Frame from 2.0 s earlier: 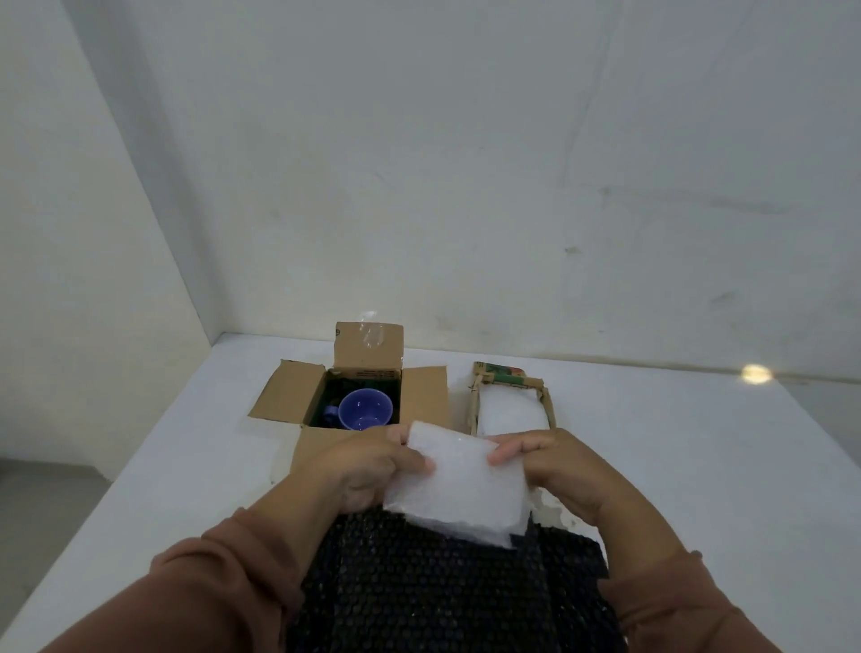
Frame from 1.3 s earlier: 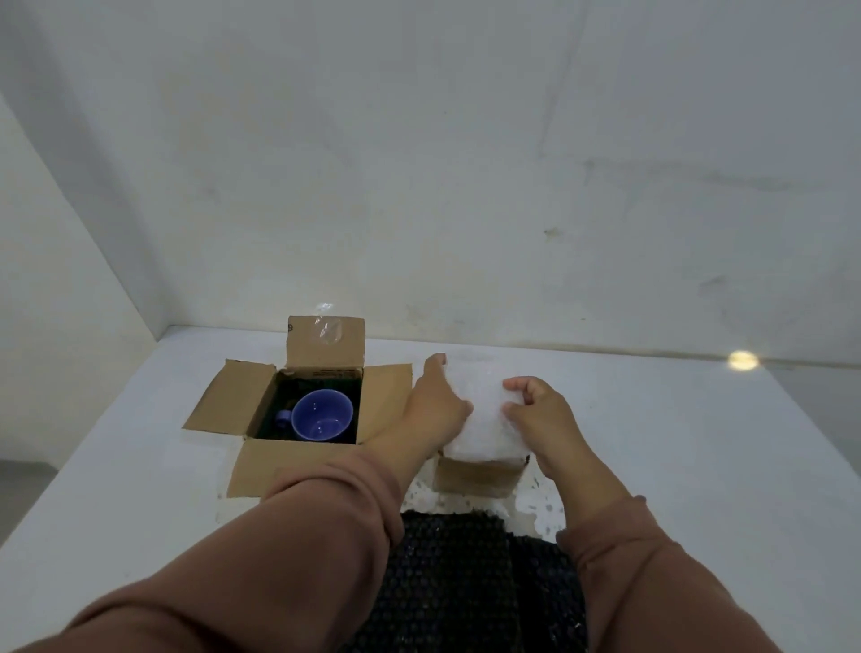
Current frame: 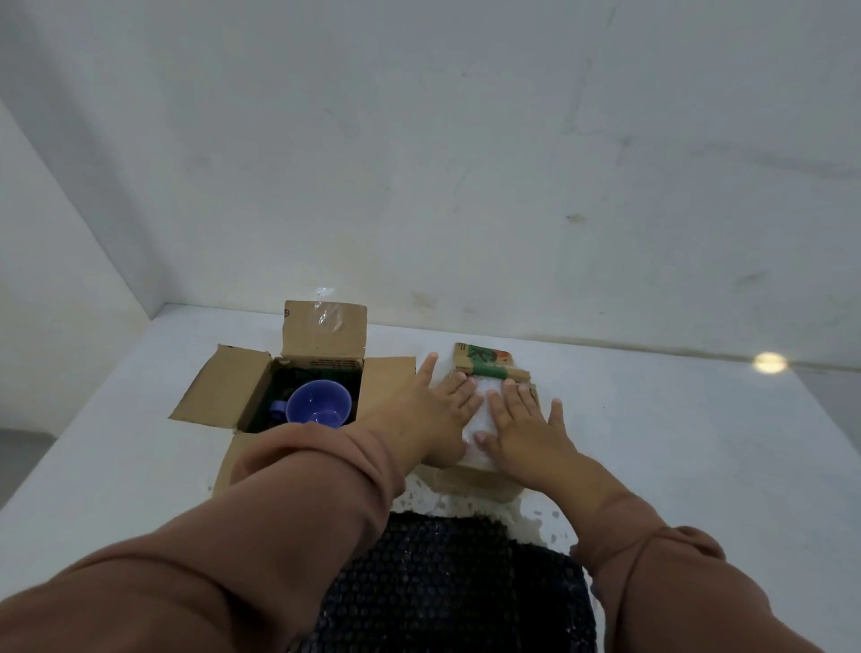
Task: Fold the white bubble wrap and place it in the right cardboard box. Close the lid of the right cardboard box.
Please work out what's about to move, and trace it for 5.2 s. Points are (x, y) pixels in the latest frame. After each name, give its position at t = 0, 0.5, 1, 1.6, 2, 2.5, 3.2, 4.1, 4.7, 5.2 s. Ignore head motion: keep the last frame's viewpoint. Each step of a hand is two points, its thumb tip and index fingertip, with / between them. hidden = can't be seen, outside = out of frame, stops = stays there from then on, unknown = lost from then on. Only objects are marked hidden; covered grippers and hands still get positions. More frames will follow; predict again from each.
white bubble wrap: (480, 421) (480, 421) (490, 424) (495, 426) (510, 418) (497, 425) (489, 453) hidden hidden hidden
cardboard box with green-printed lid: (480, 478) (480, 478) (490, 475) (496, 477) (509, 470) (499, 474) (499, 446) (497, 461) (499, 456) (494, 444)
left hand: (473, 434)/(483, 383) (471, 434)/(472, 379) (447, 429)/(457, 381) (461, 434)/(474, 384) (524, 451)/(509, 386) (455, 420)/(466, 371) (443, 393)/(457, 414) (472, 463)/(439, 477) (465, 461)/(490, 429) (464, 471)/(486, 423)
right hand: (477, 426)/(493, 385) (483, 431)/(494, 390) (517, 368)/(531, 361) (518, 385)/(549, 348) (524, 379)/(523, 355) (516, 378)/(509, 359) (517, 411)/(516, 399) (511, 490)/(510, 460) (500, 492)/(521, 463) (493, 498)/(501, 458)

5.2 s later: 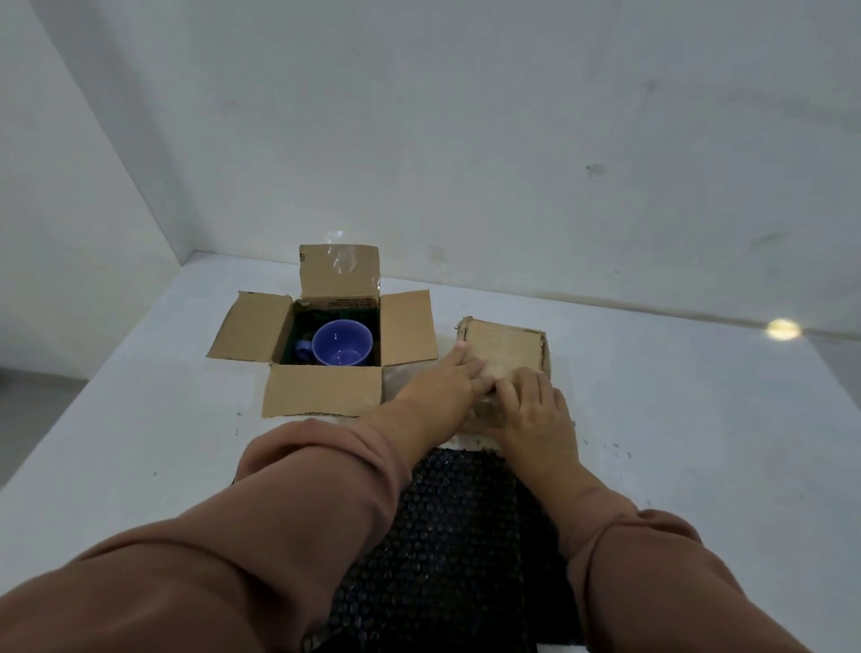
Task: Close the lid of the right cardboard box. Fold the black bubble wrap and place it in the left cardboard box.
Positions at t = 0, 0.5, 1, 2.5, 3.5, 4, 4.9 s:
black bubble wrap sheet: (437, 555) (437, 555) (406, 553) (411, 446) (387, 369) (345, 374) (307, 319)
left hand: (474, 405)/(496, 363) (443, 408)/(492, 360) (337, 507)/(306, 473) (367, 415)/(378, 389) (335, 373)/(355, 342) (311, 365)/(294, 360) (283, 316)/(303, 321)
right hand: (500, 433)/(509, 395) (519, 427)/(510, 397) (473, 524)/(499, 477) (430, 398)/(468, 355) (396, 375)/(404, 341) (371, 350)/(363, 366) (319, 318)/(310, 310)

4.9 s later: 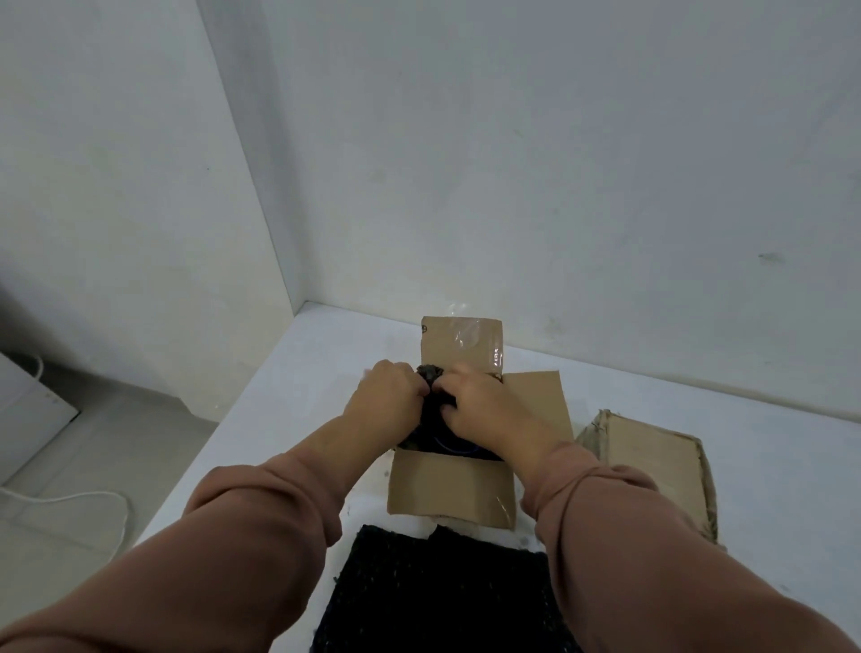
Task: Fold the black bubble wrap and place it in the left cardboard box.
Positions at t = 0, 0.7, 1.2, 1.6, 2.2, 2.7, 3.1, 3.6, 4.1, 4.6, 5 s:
black bubble wrap sheet: (478, 599) (478, 599) (478, 599) (478, 599) (504, 640) (508, 604) (539, 530) (545, 516) (566, 520) (540, 487) (522, 530)
left hand: (407, 392)/(422, 396) (411, 392)/(409, 378) (406, 393)/(409, 380) (414, 402)/(413, 372) (490, 606)/(499, 582) (516, 629)/(500, 587) (538, 579)/(566, 547) (473, 474)/(443, 405) (501, 542)/(499, 496) (528, 499)/(551, 493) (498, 499)/(521, 498)
right hand: (447, 399)/(434, 386) (453, 392)/(438, 384) (434, 399)/(422, 397) (454, 411)/(440, 398) outside/(554, 583) (548, 641)/(568, 648) (641, 577)/(627, 548) (675, 558)/(668, 515) (702, 539)/(708, 551) (557, 516)/(538, 492) (569, 516)/(537, 520)

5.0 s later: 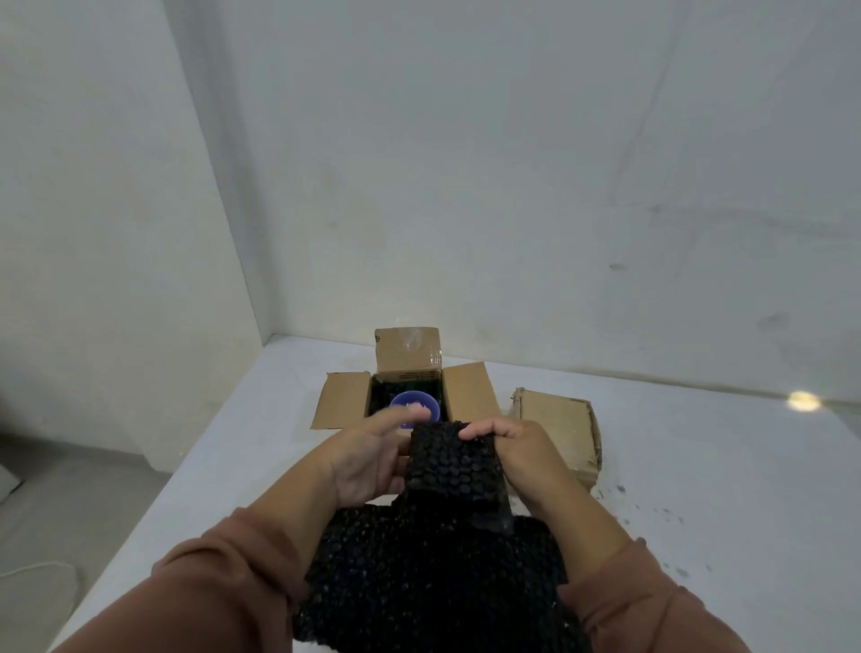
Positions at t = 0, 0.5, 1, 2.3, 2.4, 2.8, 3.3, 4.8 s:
black bubble wrap sheet: (455, 464) (433, 475) (394, 396) (374, 417) (376, 414) (380, 419) (380, 419) hidden
black bubble wrap sheet: (457, 586) (457, 586) (457, 586) (457, 586) (457, 586) (450, 590) (478, 610) (477, 472)
left hand: (428, 424)/(446, 428) (398, 440)/(420, 449) (371, 410)/(369, 387) (358, 423)/(362, 403) (357, 419)/(361, 407) (411, 531)/(414, 522) (447, 564)/(427, 574) (402, 443)/(419, 428)
right hand: (484, 443)/(457, 438) (459, 475)/(435, 466) (412, 403)/(393, 377) (384, 420)/(379, 426) (394, 412)/(377, 417) (505, 568)/(518, 556) (485, 581)/(506, 546) (538, 431)/(532, 429)

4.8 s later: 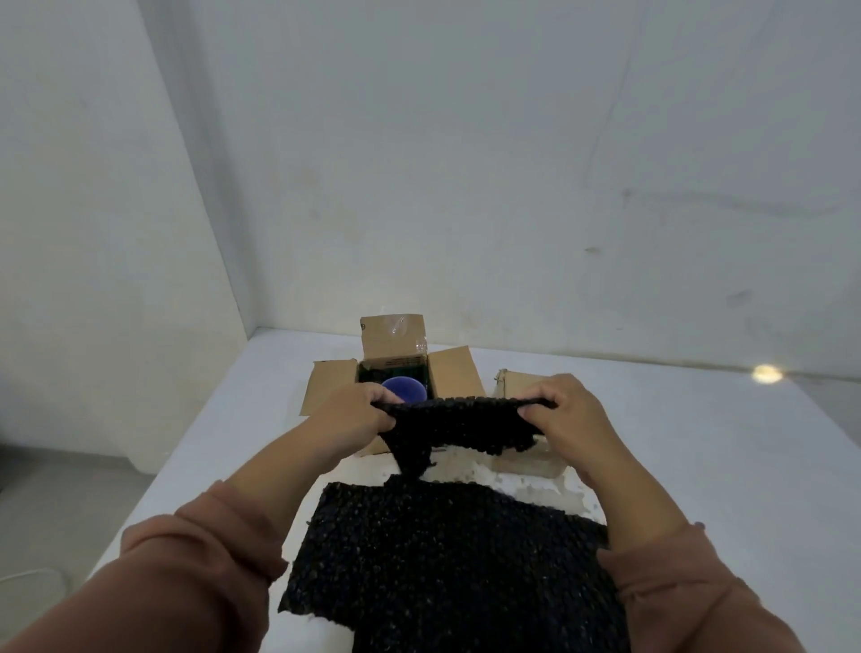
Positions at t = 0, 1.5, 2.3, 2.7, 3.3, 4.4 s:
black bubble wrap sheet: (457, 424) (450, 451) (423, 384) (416, 403) (417, 405) (429, 397)
left hand: (390, 422)/(405, 407) (408, 411)/(429, 431) (413, 423)/(402, 412) (410, 417)/(401, 411) (404, 416)/(396, 408) (406, 426)/(409, 397)
right hand: (519, 404)/(513, 402) (468, 451)/(452, 441) (432, 364)/(411, 373) (419, 391)/(421, 401) (412, 396)/(419, 396) (450, 411)/(434, 405)

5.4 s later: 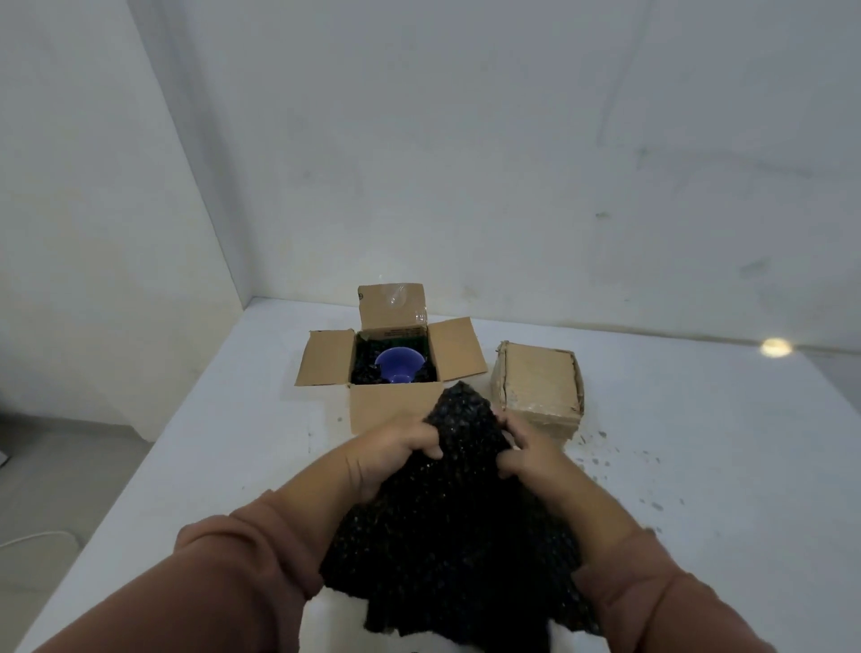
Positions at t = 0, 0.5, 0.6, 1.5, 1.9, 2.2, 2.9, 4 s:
black bubble wrap sheet: (455, 498) (475, 431) (469, 423) (462, 390) (448, 412) (444, 438) (438, 419) (407, 367)
left hand: (437, 454)/(459, 448) (418, 401)/(430, 403) (407, 395)/(410, 390) (451, 372)/(464, 370) (409, 400)/(431, 380) (406, 405)/(416, 400) (394, 407)/(413, 373) (383, 348)/(384, 339)
right hand: (493, 466)/(473, 428) (535, 384)/(534, 375) (538, 380)/(551, 366) (512, 316)/(531, 284) (481, 407)/(470, 386) (503, 411)/(475, 414) (462, 413)/(450, 390) (421, 343)/(421, 348)

